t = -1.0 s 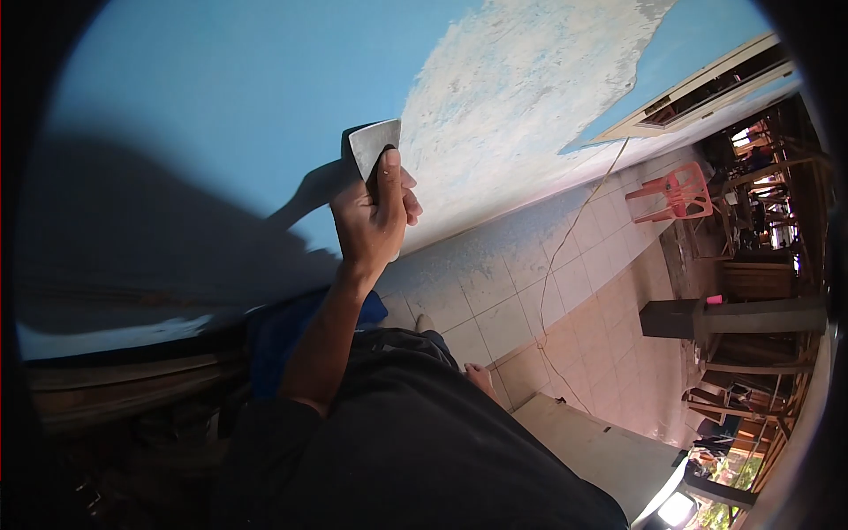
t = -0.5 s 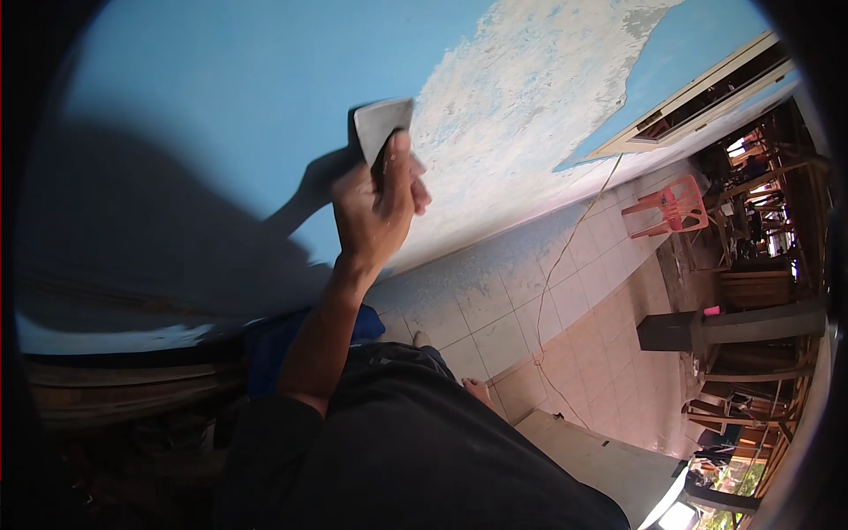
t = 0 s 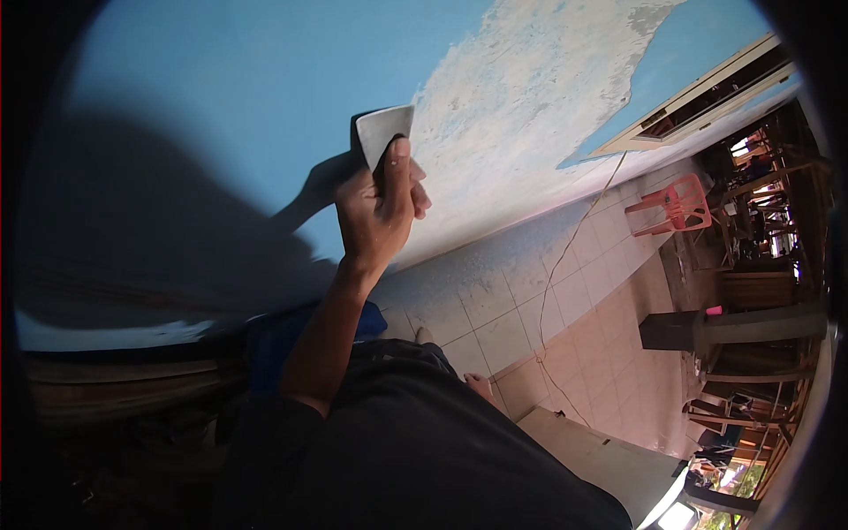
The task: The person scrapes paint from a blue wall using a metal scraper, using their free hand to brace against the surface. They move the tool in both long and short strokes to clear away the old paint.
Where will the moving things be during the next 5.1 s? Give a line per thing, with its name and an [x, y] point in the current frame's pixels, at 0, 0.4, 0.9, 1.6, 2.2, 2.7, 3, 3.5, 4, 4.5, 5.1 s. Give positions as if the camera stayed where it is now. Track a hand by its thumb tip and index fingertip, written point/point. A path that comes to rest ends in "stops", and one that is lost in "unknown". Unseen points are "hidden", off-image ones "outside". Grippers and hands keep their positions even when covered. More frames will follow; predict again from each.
metal paint scraper with black handle: [382, 139] [378, 144] [369, 174] [381, 163] [369, 200] [372, 195] [371, 199] [369, 189] [372, 182] [367, 192] [363, 220]
left hand: [404, 148]/[415, 187] [399, 153]/[411, 185] [390, 173]/[402, 201] [396, 168]/[408, 201] [386, 196]/[394, 223] [389, 193]/[397, 218] [388, 196]/[396, 223] [387, 187]/[395, 216] [387, 189]/[393, 220] [383, 196]/[390, 219] [379, 216]/[385, 244]

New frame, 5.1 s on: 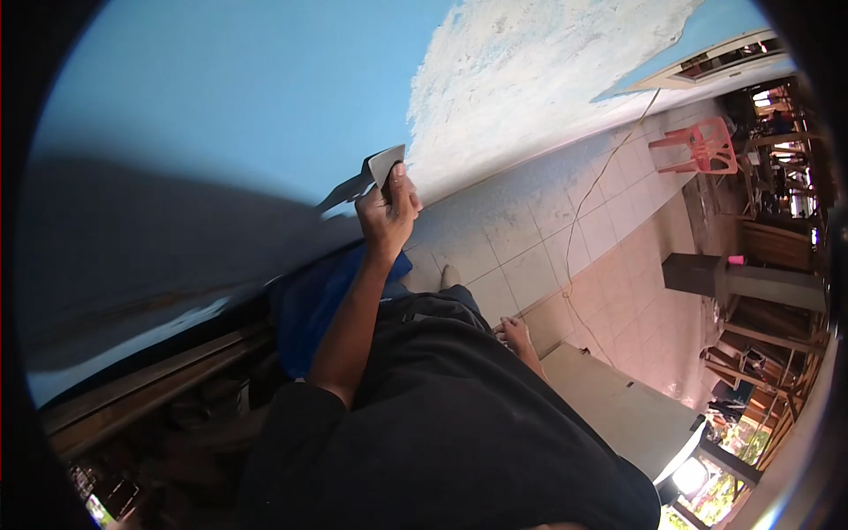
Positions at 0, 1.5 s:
metal paint scraper with black handle: [384, 168] [391, 150]

